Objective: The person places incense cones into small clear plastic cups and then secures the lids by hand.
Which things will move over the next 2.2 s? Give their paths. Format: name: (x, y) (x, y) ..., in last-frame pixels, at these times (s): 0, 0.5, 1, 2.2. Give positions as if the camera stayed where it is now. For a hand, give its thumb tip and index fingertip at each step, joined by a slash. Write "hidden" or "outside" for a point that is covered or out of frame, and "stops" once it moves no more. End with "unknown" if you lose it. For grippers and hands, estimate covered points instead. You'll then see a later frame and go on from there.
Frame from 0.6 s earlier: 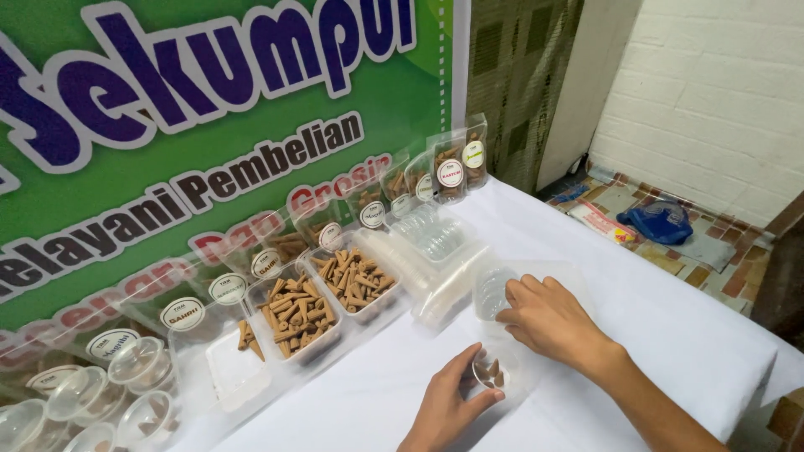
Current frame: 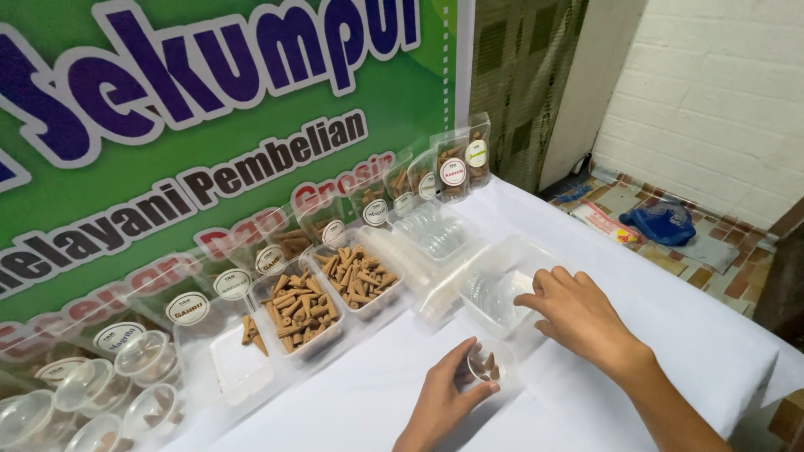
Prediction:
small clear cup with incense cones: (486, 367) (351, 398) (274, 410) (282, 423)
clear round plastic lid: (518, 296) (380, 385) (308, 386) (282, 411)
left hand: (496, 384)/(476, 340) (363, 412)/(335, 374) (286, 417)/(249, 393) (284, 426)/(294, 419)
right hand: (543, 323)/(521, 307) (372, 371)/(384, 376) (313, 360)/(301, 364) (297, 394)/(288, 404)

